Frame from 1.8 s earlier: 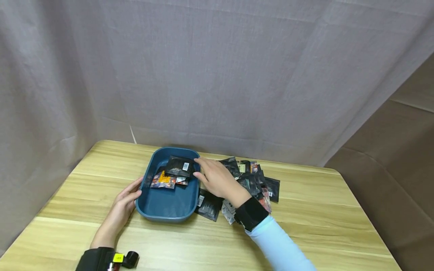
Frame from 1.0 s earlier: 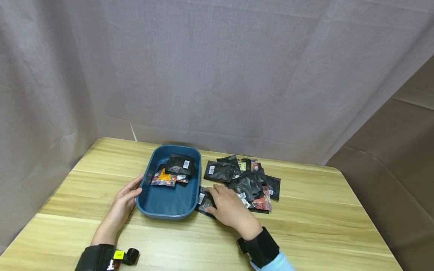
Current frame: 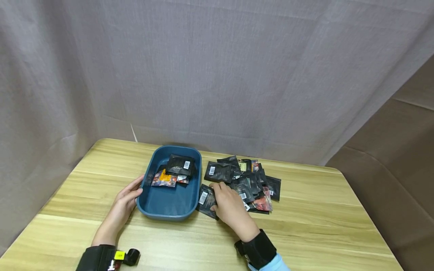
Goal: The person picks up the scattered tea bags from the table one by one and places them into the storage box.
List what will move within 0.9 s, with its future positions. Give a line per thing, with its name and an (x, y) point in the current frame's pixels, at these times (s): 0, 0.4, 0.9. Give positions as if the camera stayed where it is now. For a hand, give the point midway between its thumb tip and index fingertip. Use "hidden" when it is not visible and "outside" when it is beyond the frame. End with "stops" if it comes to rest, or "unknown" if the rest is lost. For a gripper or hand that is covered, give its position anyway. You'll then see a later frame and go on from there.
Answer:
black tea bag with orange front: (209, 201) (212, 197) (221, 176)
right hand: (218, 195) (222, 189) (231, 177)

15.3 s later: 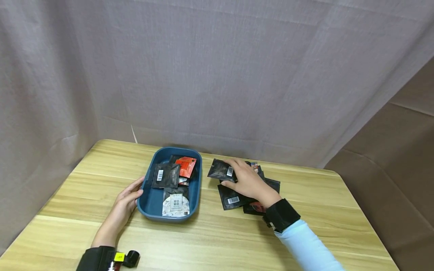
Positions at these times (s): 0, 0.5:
black tea bag with barcode: (222, 170) (198, 179)
right hand: (230, 171) (208, 178)

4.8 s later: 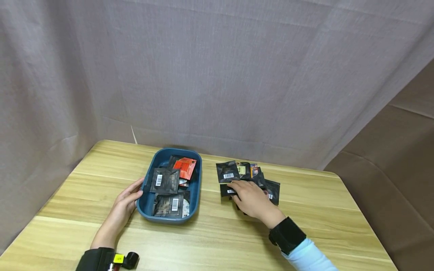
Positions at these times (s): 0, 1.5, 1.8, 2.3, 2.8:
black tea bag with barcode: (229, 190) (169, 189) (166, 194) (166, 199) (167, 205)
right hand: (236, 190) (181, 187) (174, 191) stops

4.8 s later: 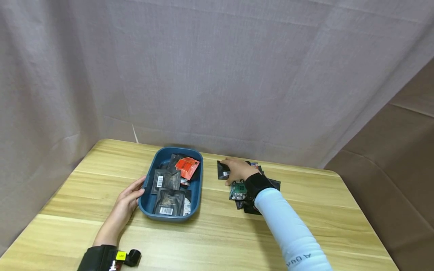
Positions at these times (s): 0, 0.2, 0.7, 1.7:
black tea bag with barcode: (224, 170) (224, 171) (223, 170) (206, 171)
right hand: (229, 172) (229, 171) (228, 171) (214, 171)

